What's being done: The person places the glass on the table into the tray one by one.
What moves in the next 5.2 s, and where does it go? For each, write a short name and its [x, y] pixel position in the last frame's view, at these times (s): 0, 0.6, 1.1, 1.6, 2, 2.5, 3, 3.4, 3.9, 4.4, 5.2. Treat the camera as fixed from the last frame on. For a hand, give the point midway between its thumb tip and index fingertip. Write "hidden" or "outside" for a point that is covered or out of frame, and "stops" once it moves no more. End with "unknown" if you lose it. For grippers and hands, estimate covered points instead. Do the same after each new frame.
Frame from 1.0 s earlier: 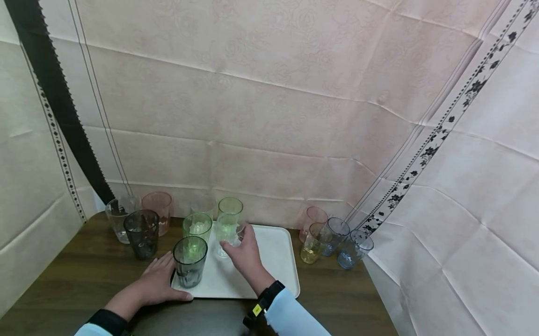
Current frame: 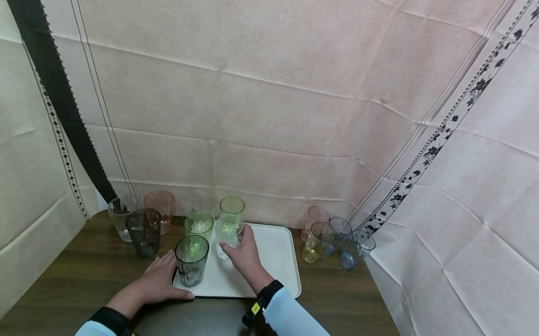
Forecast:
blue glass: [356, 250] [356, 250] [356, 250] [356, 250] [356, 250] [358, 251] [357, 250] [358, 250] [357, 256] [348, 264] [317, 266]
right hand: [228, 233] [230, 234] [268, 252] [328, 266] [359, 259] [365, 247] [364, 241] [364, 241] [363, 247] [353, 254] [319, 256]

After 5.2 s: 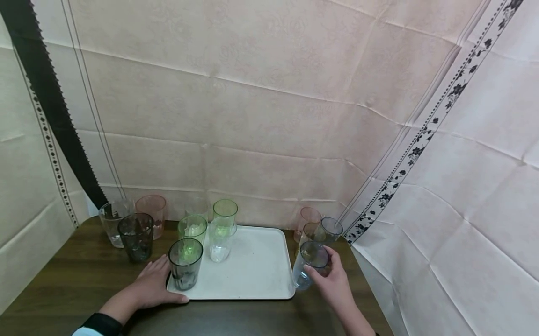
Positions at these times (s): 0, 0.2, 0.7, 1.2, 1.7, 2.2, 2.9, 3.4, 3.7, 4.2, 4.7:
blue glass: [310, 265] [296, 264] [263, 264] [235, 264] [223, 264] stops
right hand: [312, 255] [298, 254] [264, 254] [236, 254] [223, 254] [220, 254] [241, 256] [287, 259] [312, 256] [313, 240] [312, 236]

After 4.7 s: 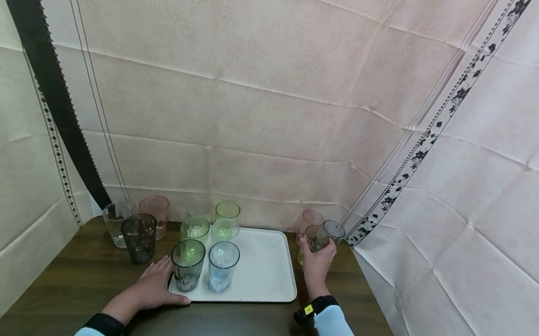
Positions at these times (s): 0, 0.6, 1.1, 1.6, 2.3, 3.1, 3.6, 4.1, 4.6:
yellow glass: [312, 244] [313, 244] [306, 247] [278, 244] [256, 232] [252, 226] stops
right hand: [314, 238] [314, 239] [307, 241] [279, 235] [257, 224] [252, 216] [252, 216] [252, 218] [274, 238]

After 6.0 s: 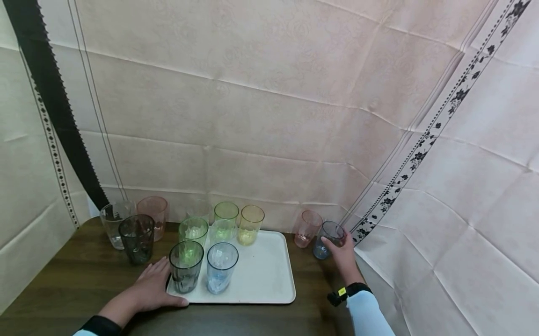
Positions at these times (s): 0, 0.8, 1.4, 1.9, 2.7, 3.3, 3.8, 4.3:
blue glass: [328, 241] [329, 243] [325, 253] [313, 261] [289, 255] [265, 249] [256, 245] [253, 246]
right hand: [333, 232] [334, 234] [328, 245] [315, 253] [290, 247] [266, 241] [256, 237] [252, 235]

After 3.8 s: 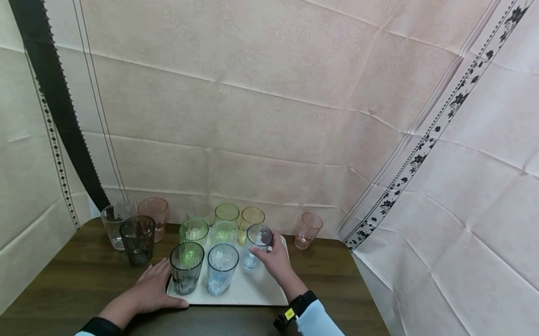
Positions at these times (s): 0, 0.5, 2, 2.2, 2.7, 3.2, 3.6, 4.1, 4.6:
pink glass: [307, 231] [307, 231] [307, 231] [307, 231] [308, 230] [307, 230] [306, 229] [306, 233] [310, 248]
right hand: [257, 238] [252, 236] [297, 242] [307, 238] [311, 224] [311, 219] [308, 221] [308, 223] [310, 236]

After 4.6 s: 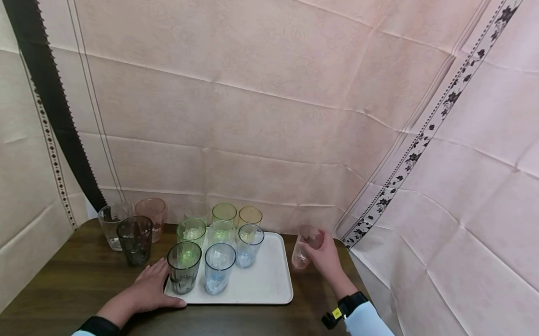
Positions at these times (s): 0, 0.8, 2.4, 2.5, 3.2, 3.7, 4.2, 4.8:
pink glass: [307, 246] [296, 264] [251, 271] stops
right hand: [308, 235] [295, 252] [250, 260] [250, 260] [264, 272] [284, 284] [291, 290] [293, 293]

